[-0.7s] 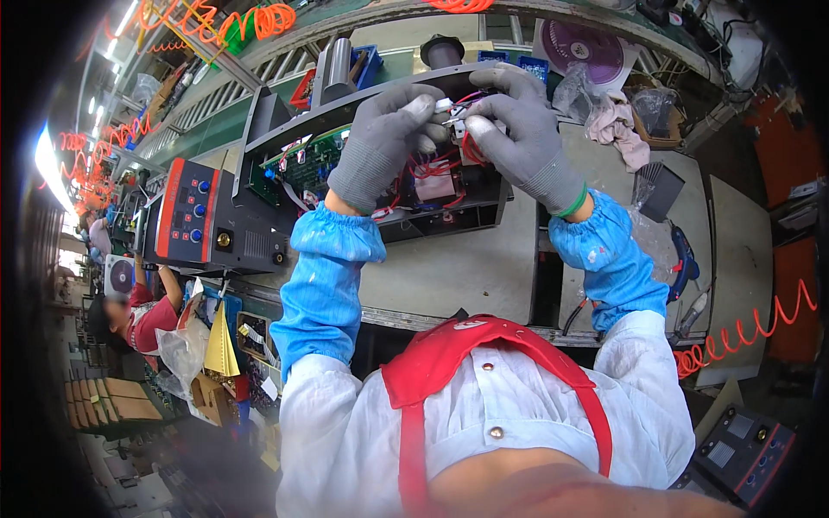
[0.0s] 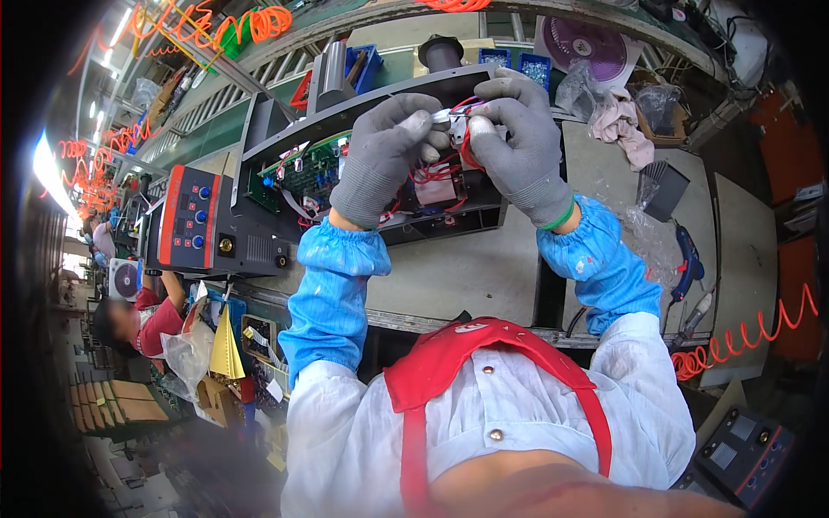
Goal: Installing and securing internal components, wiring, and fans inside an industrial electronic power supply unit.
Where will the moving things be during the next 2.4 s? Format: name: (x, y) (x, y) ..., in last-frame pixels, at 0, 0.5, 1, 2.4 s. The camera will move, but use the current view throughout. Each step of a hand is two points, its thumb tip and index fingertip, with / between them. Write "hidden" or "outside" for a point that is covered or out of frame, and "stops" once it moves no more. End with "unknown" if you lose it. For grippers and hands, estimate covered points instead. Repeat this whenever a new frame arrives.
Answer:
left hand: (423, 112)/(436, 106) (423, 111)/(436, 105) (424, 113)/(436, 105) (438, 122)/(446, 103)

